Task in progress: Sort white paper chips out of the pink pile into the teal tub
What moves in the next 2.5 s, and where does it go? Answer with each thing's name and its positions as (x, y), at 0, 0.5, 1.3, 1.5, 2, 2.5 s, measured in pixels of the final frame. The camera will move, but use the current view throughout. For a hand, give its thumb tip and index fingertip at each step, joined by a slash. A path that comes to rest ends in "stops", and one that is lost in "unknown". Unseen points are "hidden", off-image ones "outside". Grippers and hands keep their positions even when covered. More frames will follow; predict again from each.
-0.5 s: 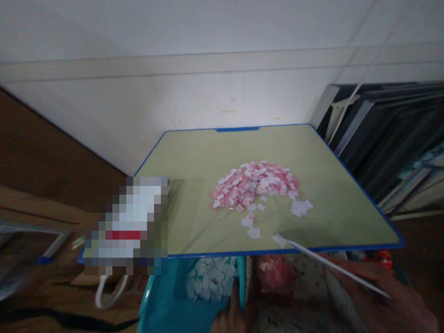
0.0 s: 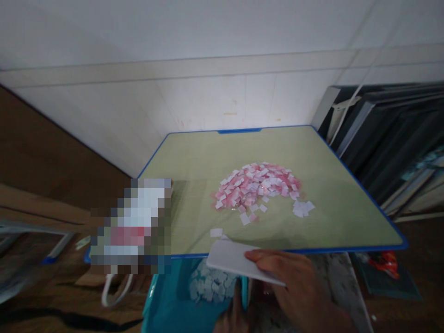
white plastic scraper card: (239, 260) (269, 245) (328, 237) (317, 216) (290, 207) (317, 218)
small bunch of white paper chips: (237, 230) (224, 238) stops
right hand: (269, 272)/(253, 273) (290, 256)/(274, 253) (334, 245)/(330, 239) (326, 222)/(330, 220) (300, 207)/(303, 205) (328, 222)/(333, 217)

